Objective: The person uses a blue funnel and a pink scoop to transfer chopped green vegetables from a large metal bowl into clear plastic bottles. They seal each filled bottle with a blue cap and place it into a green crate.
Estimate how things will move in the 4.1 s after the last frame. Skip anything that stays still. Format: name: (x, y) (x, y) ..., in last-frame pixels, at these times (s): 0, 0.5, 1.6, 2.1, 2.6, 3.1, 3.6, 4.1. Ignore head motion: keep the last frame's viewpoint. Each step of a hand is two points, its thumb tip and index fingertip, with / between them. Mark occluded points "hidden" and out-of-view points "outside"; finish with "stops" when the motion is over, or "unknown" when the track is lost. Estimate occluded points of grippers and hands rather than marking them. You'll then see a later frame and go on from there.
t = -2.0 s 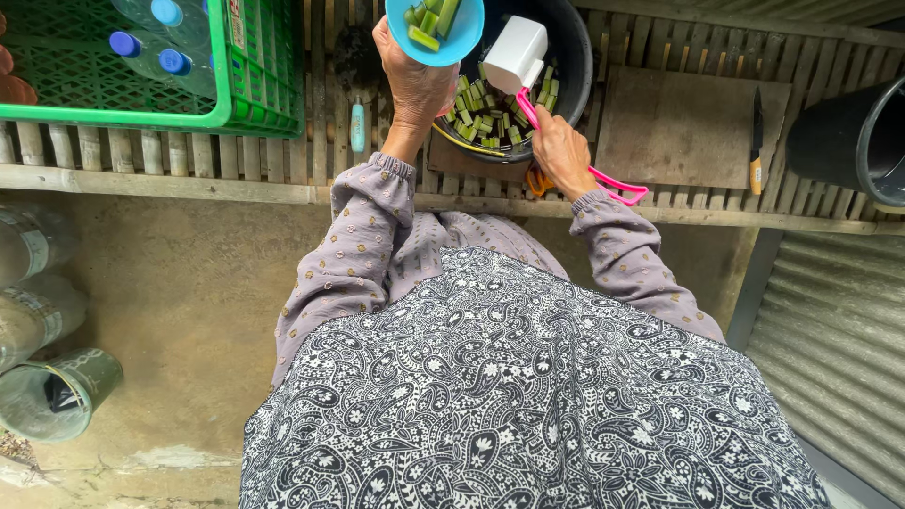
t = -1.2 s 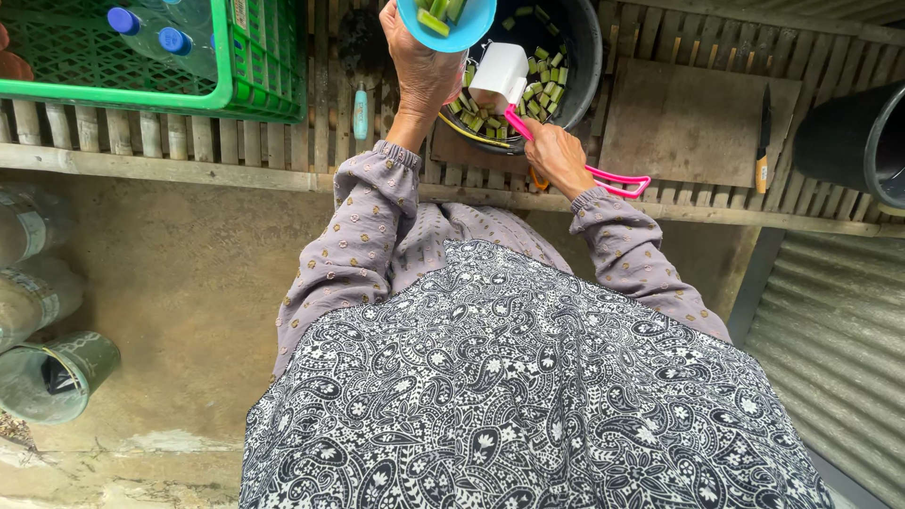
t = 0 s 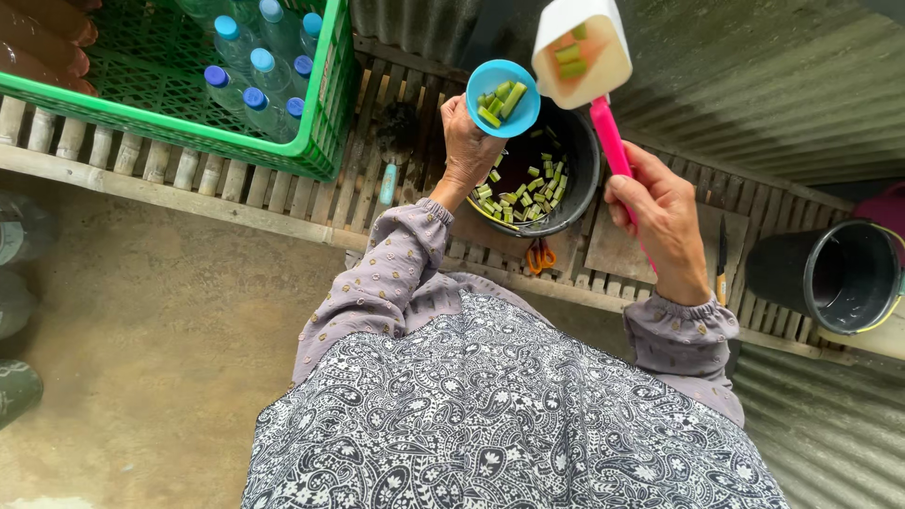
white scoop with pink handle: (588, 79) (556, 77) (557, 81) stops
right hand: (615, 180)/(613, 143) (583, 184)/(586, 143) stops

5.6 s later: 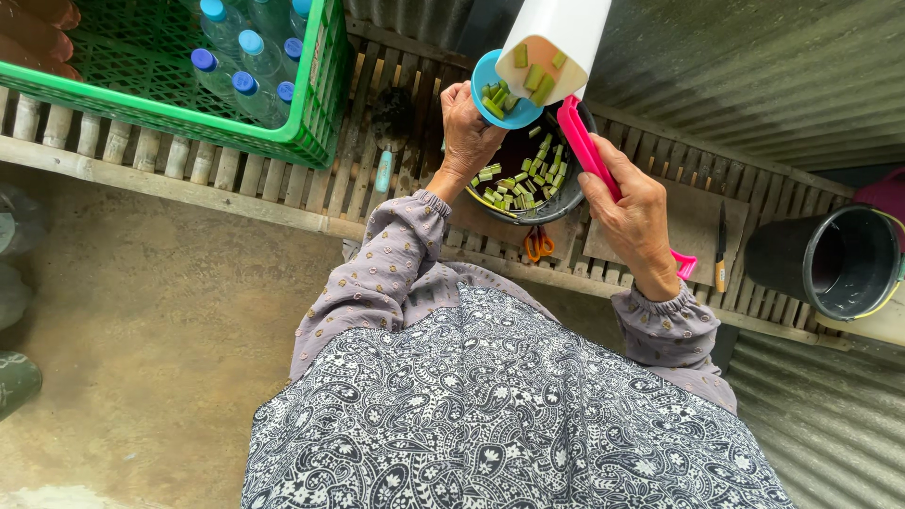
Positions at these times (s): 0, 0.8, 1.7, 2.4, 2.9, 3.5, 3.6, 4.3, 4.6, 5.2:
white scoop with pink handle: (557, 71) (573, 82) (530, 153) (605, 81) (560, 64) (554, 67) stops
blue plastic funnel: (503, 92) (504, 91) (473, 95) (496, 86) (505, 87) stops
left hand: (523, 112)/(507, 107) (517, 114)/(505, 105) (490, 118)/(483, 100) (519, 114)/(503, 97) (521, 111)/(506, 95) (526, 110)/(507, 99) stops
right hand: (583, 177)/(593, 132) (592, 177)/(598, 138) (544, 200)/(541, 190) (622, 186)/(622, 151) (590, 172)/(592, 130) (580, 175)/(586, 130) stops

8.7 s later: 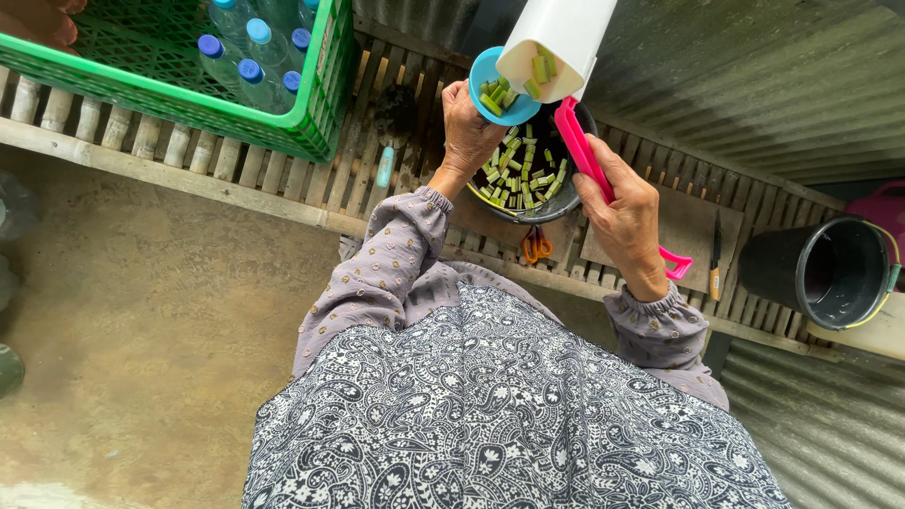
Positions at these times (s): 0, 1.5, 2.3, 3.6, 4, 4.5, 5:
white scoop with pink handle: (559, 71) (565, 128) (563, 67) (561, 72) stops
right hand: (578, 177)/(590, 133) (579, 190)/(578, 171) (585, 174)/(589, 139) stops

